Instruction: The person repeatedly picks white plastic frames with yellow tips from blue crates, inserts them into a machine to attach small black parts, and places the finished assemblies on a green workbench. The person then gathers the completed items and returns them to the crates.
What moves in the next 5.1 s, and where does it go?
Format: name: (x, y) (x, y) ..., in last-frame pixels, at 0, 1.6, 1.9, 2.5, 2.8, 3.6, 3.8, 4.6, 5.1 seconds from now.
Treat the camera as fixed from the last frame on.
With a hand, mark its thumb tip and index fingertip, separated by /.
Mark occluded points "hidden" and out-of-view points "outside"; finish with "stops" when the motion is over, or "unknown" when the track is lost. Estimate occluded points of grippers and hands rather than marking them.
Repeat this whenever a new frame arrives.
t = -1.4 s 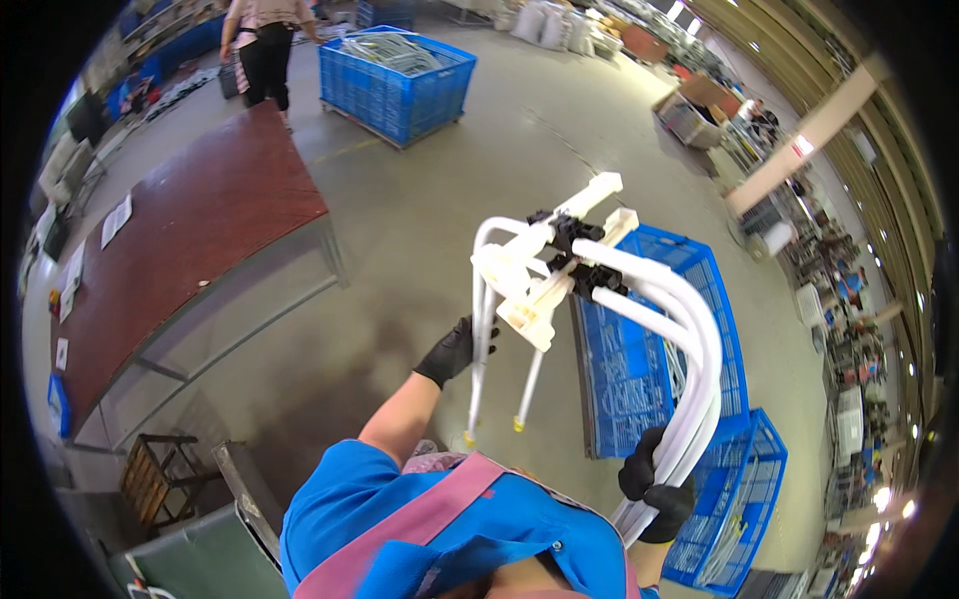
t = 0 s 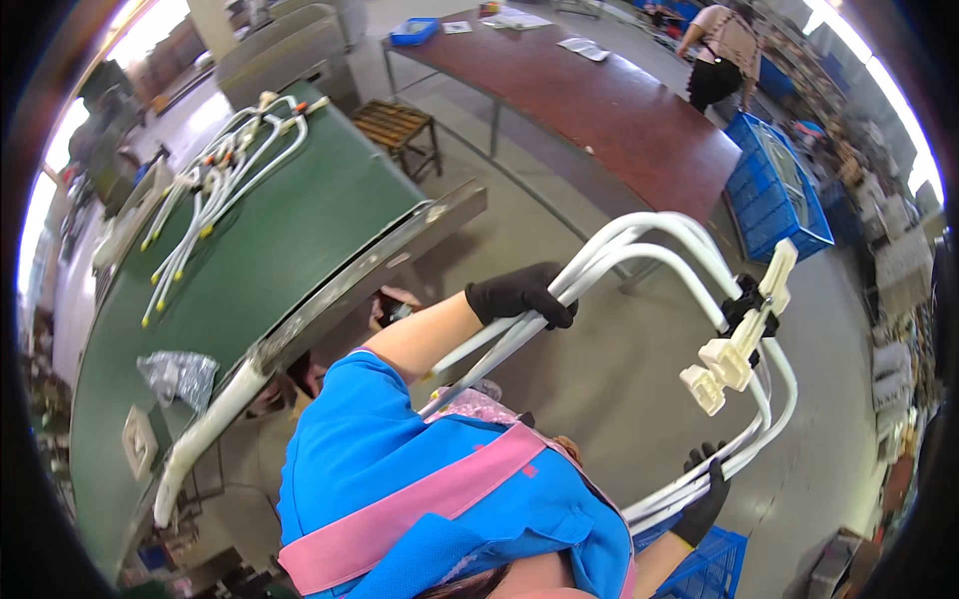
bundle of white U-shaped frames with yellow tips: (712, 314) (230, 139) (331, 151) (405, 225) (371, 268) (390, 254) (388, 253) (369, 228) (287, 183)
left hand: (563, 328)/(573, 312) (199, 272)/(191, 197) (334, 304)/(351, 216) (409, 379)/(418, 340) (410, 384)/(416, 364) (391, 400)/(395, 372) (388, 400)/(393, 372) (389, 417)/(384, 387) (319, 372)/(314, 347)
right hand: (717, 461)/(724, 444) (306, 89)/(264, 139) (421, 159)/(413, 151) (532, 206)/(490, 234) (477, 248)/(471, 236) (454, 278)/(457, 231) (454, 278)/(457, 226) (439, 267)/(430, 203) (351, 222)/(339, 152)

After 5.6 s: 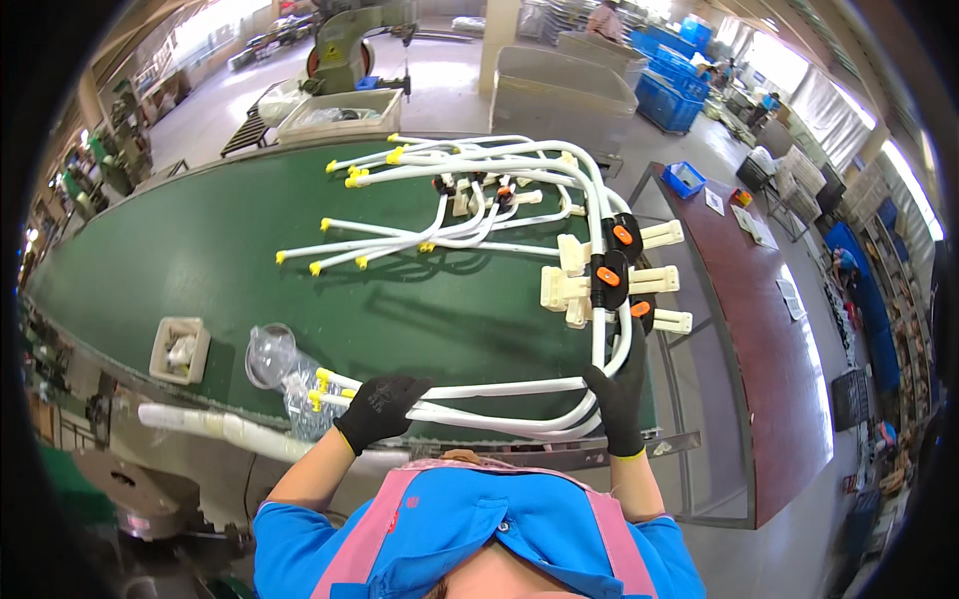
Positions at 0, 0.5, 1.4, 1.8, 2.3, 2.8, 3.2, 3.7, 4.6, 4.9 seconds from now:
bundle of white U-shaped frames with yellow tips: (569, 285) (550, 188) (480, 194) stops
left hand: (412, 409)/(431, 384) (426, 282)/(444, 254) (444, 355)/(441, 327) (457, 526)/(446, 514) outside outside outside outside outside outside
right hand: (589, 370)/(632, 317) (577, 239)/(611, 207) (528, 441)/(535, 419) (530, 486)/(519, 459) (506, 541)/(488, 533) outside outside outside stops

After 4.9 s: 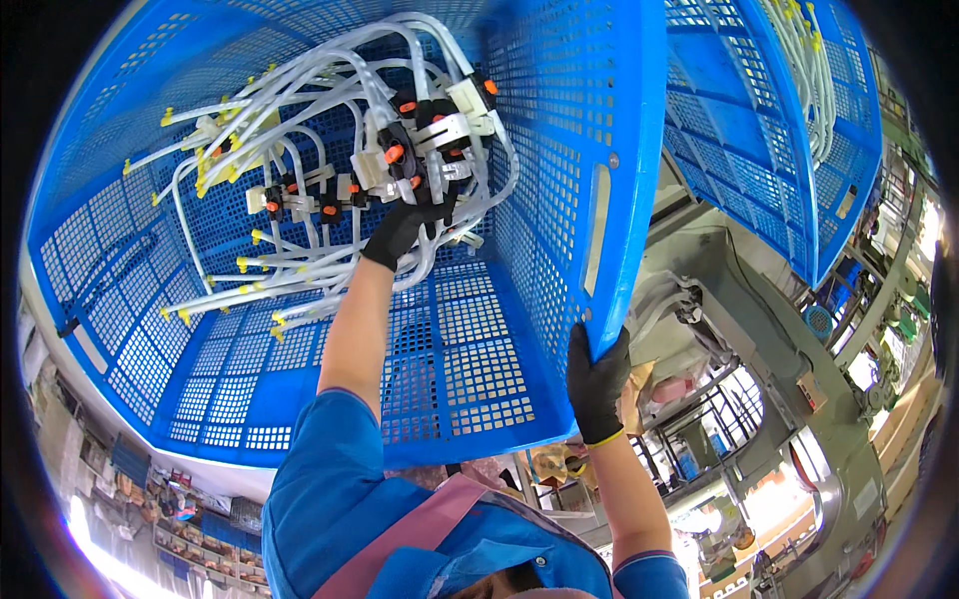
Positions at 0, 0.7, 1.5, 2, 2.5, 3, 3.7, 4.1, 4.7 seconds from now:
bundle of white U-shaped frames with yellow tips: (393, 157) (410, 146) (414, 137) (400, 128) (413, 158) hidden outside outside (625, 585)
left hand: (446, 210)/(451, 203) (493, 164)/(496, 158) (438, 148)/(463, 137) (413, 131)/(440, 118) (380, 167)/(420, 145) unknown
right hand: (574, 329)/(601, 320) (573, 333)/(599, 319) (559, 319)/(587, 300) (551, 318)/(585, 294) (538, 307)/(571, 279) (540, 294)/(594, 270) outside/(598, 593) outside (611, 562)/(630, 561)

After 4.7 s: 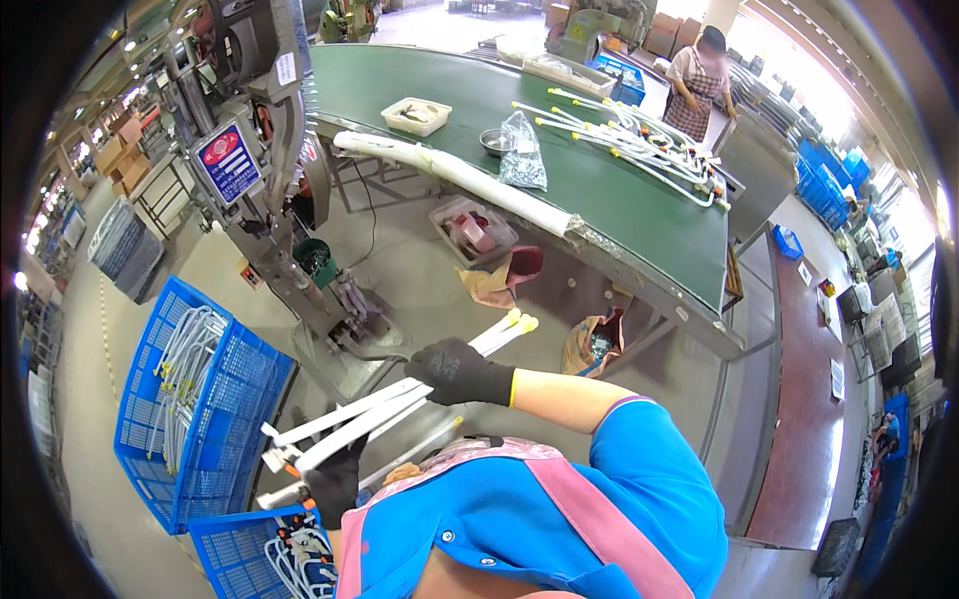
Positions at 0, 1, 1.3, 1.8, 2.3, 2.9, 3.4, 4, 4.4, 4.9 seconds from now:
bundle of white U-shaped frames with yellow tips: (375, 419) (354, 344) (329, 339) (281, 354) (275, 352) (279, 371) (284, 373) (278, 367) (259, 352) (273, 352)
left hand: (307, 468)/(311, 418) (346, 429)/(322, 389) (309, 429)/(297, 396) (253, 445)/(242, 409) (240, 435)/(235, 397) (242, 425)/(235, 396) (249, 431)/(236, 399) (249, 432)/(230, 396) (236, 423)/(213, 388) (242, 430)/(226, 396)
right hand: (431, 398)/(412, 377) (365, 348)/(340, 332) (354, 251)/(340, 236) (295, 257)/(291, 254) (291, 265)/(295, 261) (309, 279)/(313, 271) (327, 301)/(339, 303) (319, 287)/(327, 290) (296, 259)/(301, 253) (286, 267)/(290, 258)

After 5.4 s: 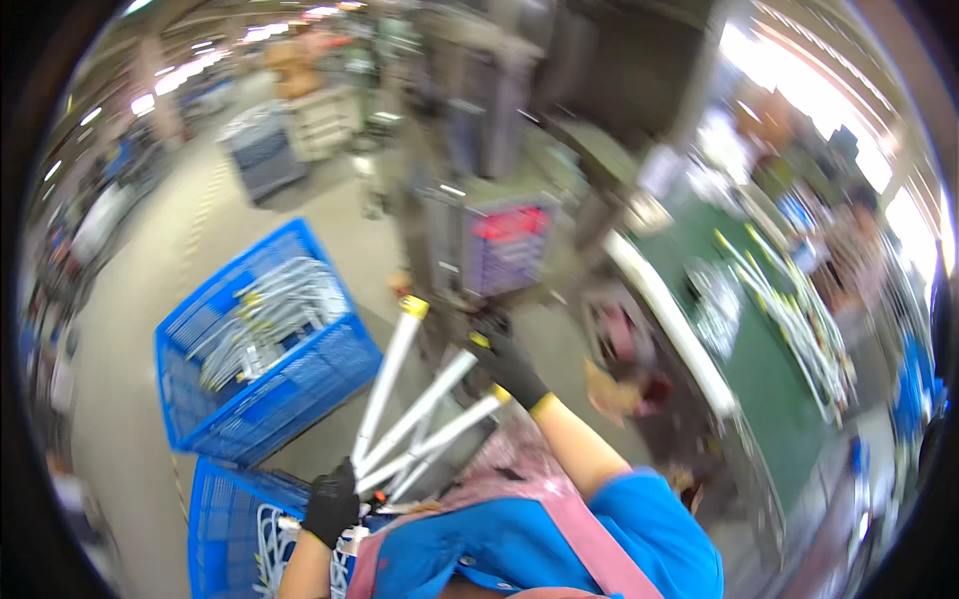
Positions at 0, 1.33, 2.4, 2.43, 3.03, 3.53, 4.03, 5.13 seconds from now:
left hand: (356, 494)/(346, 461) (353, 479)/(346, 452) (348, 486)/(343, 452) (347, 485)/(342, 451) (346, 505)/(335, 479) (352, 504)/(338, 467) (365, 509)/(347, 472) (369, 523)/(355, 491)
right hand: (471, 346)/(474, 339) (643, 250)/(629, 263) (495, 365)/(490, 355) (493, 364)/(489, 353) (483, 351)/(488, 340) (475, 327)/(483, 312) (465, 334)/(469, 313) (461, 327)/(460, 325)

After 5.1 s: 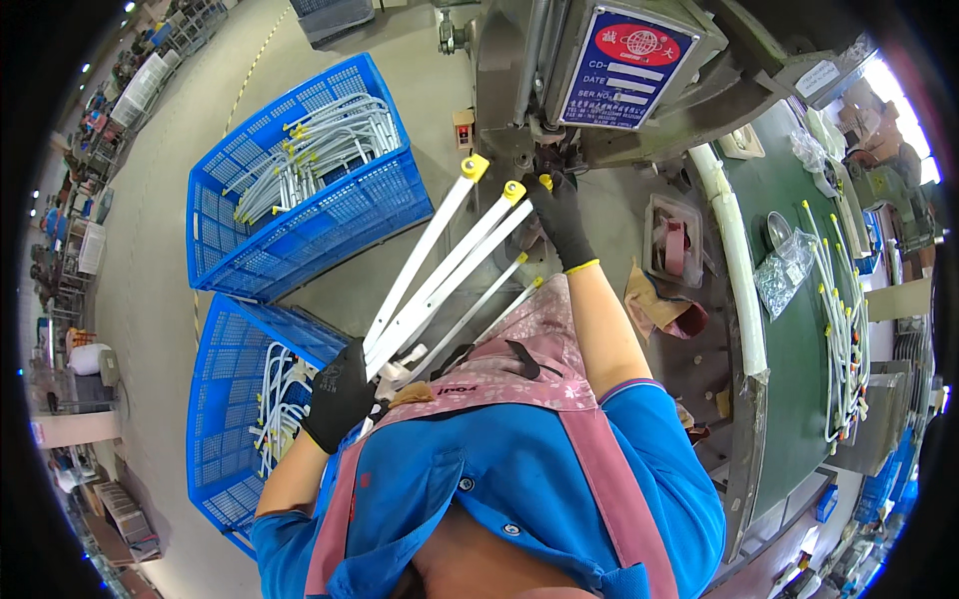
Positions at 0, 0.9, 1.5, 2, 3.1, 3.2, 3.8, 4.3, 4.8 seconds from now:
bundle of white U-shaped frames with yellow tips: (444, 288) (451, 307) (430, 282) (348, 354) (463, 455) (474, 444) (484, 383) (483, 410) (515, 388)
left hand: (371, 376)/(364, 338) (392, 386)/(383, 365) (356, 367)/(347, 343) (312, 429)/(289, 411) (390, 500)/(390, 497) (405, 485)/(407, 483) (542, 432)/(515, 413) (501, 489)/(470, 461) (503, 475)/(479, 436)
right hand: (525, 180)/(524, 178) (534, 202)/(545, 185) (593, 269)/(590, 263) (538, 301)/(534, 304) (528, 344)/(485, 409) (539, 334)/(493, 404) (512, 408)/(482, 408) (500, 326)/(486, 299) (547, 276)/(538, 251)

